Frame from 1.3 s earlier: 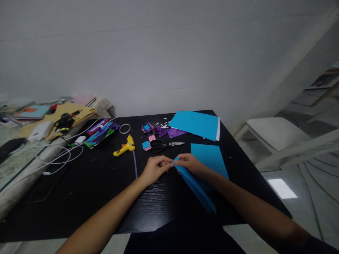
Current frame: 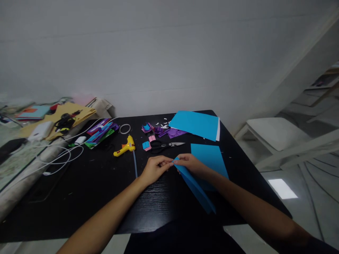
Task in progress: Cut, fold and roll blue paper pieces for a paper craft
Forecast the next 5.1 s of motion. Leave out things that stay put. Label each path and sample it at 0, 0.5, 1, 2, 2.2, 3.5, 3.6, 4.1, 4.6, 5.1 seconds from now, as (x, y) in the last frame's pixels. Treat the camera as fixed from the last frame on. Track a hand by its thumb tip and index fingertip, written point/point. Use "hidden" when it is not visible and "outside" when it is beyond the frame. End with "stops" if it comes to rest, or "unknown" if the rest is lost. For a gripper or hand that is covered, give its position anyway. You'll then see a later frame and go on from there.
left hand: (174, 163)/(174, 162) (174, 164)/(175, 161) (173, 163)/(174, 162) (174, 163)/(172, 169) (175, 165)/(174, 162) stops

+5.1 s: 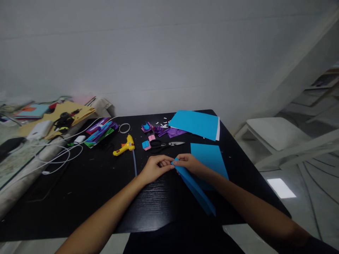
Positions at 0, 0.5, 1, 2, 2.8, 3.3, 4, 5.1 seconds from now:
left hand: (174, 167)/(175, 161) (174, 162)/(172, 169) (173, 163)/(170, 168) (171, 164)/(170, 169) (170, 162)/(168, 168) (172, 162)/(169, 168) (171, 160)/(168, 166) (171, 159)/(168, 165)

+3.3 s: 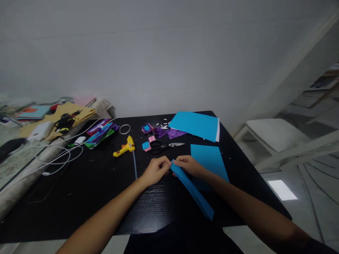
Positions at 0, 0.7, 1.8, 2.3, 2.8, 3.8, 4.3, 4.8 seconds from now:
folded blue paper strip: (192, 189) (190, 186) (189, 184) (187, 183) stops

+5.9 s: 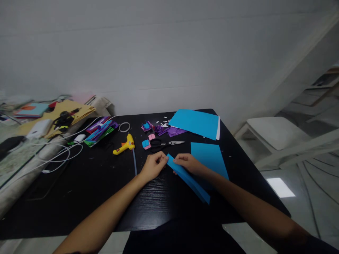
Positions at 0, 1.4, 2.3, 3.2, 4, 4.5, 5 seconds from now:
folded blue paper strip: (188, 179) (187, 179) (183, 176) (178, 171) (174, 166) (173, 162) (172, 162)
left hand: (168, 157)/(165, 163) (169, 157)/(165, 164) (168, 155)/(164, 162) (169, 155)/(165, 162) (174, 161)/(168, 170) (176, 166)/(170, 170) (176, 168)/(172, 171)

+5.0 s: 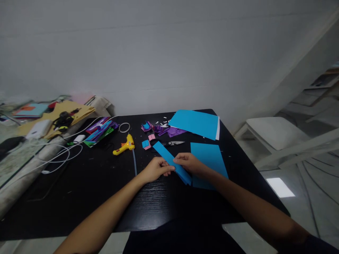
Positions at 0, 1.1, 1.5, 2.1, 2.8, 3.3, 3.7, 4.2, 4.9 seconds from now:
folded blue paper strip: (172, 162) (172, 162) (172, 162) (171, 161) (165, 157) (162, 160) stops
left hand: (176, 168)/(172, 171) (175, 165)/(170, 170) (175, 164)/(170, 169) (175, 168)/(172, 160) (168, 155)/(164, 159) (171, 161)/(171, 154) (171, 161)/(170, 157) stops
right hand: (172, 160)/(174, 164) (172, 160)/(173, 164) (172, 160)/(173, 165) (173, 160)/(178, 168) (171, 163)/(173, 161) (173, 162)/(171, 158) stops

